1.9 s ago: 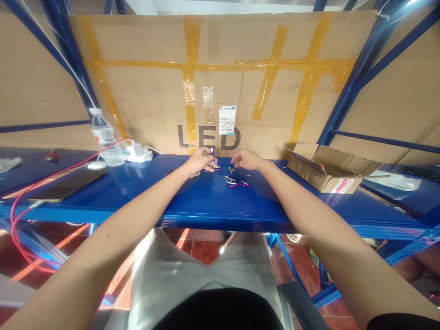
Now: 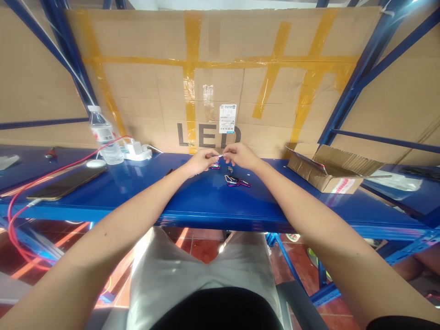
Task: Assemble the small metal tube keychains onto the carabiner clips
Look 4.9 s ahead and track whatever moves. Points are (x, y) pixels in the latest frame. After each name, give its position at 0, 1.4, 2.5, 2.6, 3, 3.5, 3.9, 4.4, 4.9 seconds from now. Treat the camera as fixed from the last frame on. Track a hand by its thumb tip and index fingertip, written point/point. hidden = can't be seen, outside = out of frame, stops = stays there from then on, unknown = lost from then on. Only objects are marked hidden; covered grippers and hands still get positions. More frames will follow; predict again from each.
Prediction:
left hand: (222, 158)/(220, 159) (219, 160)/(221, 160) (218, 155)/(220, 159) (219, 156)/(221, 159) (219, 153)/(219, 160) (219, 157)/(219, 157) (217, 150)/(218, 157) (219, 157)/(218, 159) (221, 154)/(220, 156)

